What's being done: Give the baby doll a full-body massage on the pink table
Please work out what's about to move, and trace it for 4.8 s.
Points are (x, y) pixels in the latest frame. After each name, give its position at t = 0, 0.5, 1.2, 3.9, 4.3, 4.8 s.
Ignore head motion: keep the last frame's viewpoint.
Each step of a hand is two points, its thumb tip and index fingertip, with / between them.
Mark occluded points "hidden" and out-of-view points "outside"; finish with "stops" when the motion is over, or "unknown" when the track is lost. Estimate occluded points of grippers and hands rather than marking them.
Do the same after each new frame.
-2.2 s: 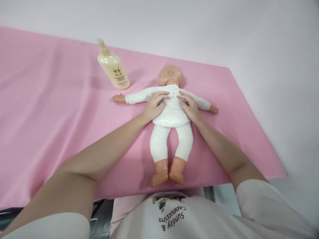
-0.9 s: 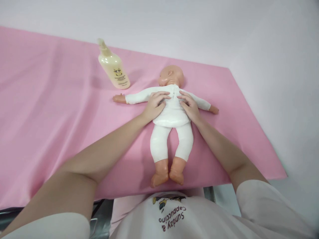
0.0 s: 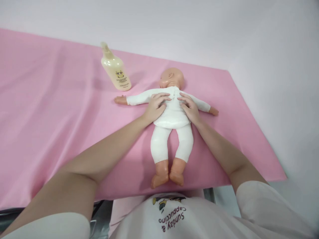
baby doll in white outfit: (172, 118) (172, 118) (172, 118) (181, 176) hidden (188, 176)

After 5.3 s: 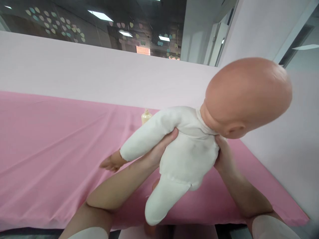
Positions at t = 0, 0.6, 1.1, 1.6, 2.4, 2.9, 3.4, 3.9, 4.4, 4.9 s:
baby doll in white outfit: (185, 161) (187, 142) (182, 141) (181, 144) (180, 144) (180, 144) (184, 144) (182, 144) (180, 145) (179, 146)
right hand: (214, 134)/(208, 131) (205, 126)/(199, 125) (192, 132)/(191, 134) (190, 136)/(192, 140) (190, 136)/(191, 141) (191, 136)/(190, 139) (191, 135)/(191, 141) (193, 135)/(195, 142) (177, 122)/(177, 118) (178, 123)/(182, 119)

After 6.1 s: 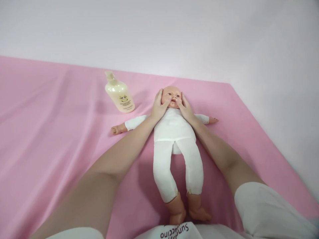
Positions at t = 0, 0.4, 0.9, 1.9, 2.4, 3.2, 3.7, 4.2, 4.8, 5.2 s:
left hand: (169, 98)/(164, 88) (170, 99)/(172, 91) (170, 99)/(171, 90) (168, 96)/(164, 88) (164, 93)/(164, 89) (169, 97)/(164, 89) (167, 96)/(166, 92) (175, 103)/(164, 91) (172, 101)/(163, 91) (165, 95)/(164, 91)
right hand: (175, 97)/(180, 91) (175, 98)/(174, 90) (175, 99)/(172, 91) (174, 97)/(179, 90) (182, 94)/(180, 90) (173, 100)/(181, 92) (185, 99)/(182, 93) (183, 100)/(180, 95) (178, 102)/(180, 95) (180, 102)/(180, 95)

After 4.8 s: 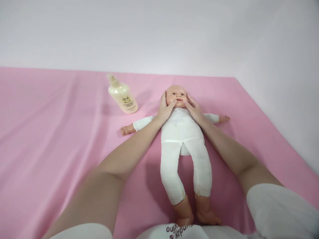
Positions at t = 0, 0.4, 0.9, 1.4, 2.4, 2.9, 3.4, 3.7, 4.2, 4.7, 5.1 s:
left hand: (176, 99)/(166, 90) (168, 93)/(167, 90) (172, 96)/(167, 90) (175, 98)/(168, 90) (165, 94)/(167, 90) (169, 94)/(167, 90) (173, 98)/(168, 90) (177, 101)/(167, 89) (177, 100)/(167, 90) (167, 94)/(168, 89) (172, 96)/(168, 90)

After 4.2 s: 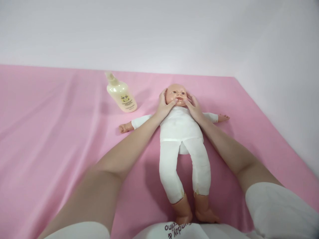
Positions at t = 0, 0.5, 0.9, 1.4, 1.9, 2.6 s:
left hand: (176, 99)/(167, 89) (167, 93)/(168, 88) (171, 95)/(167, 89) (178, 102)/(167, 88) stops

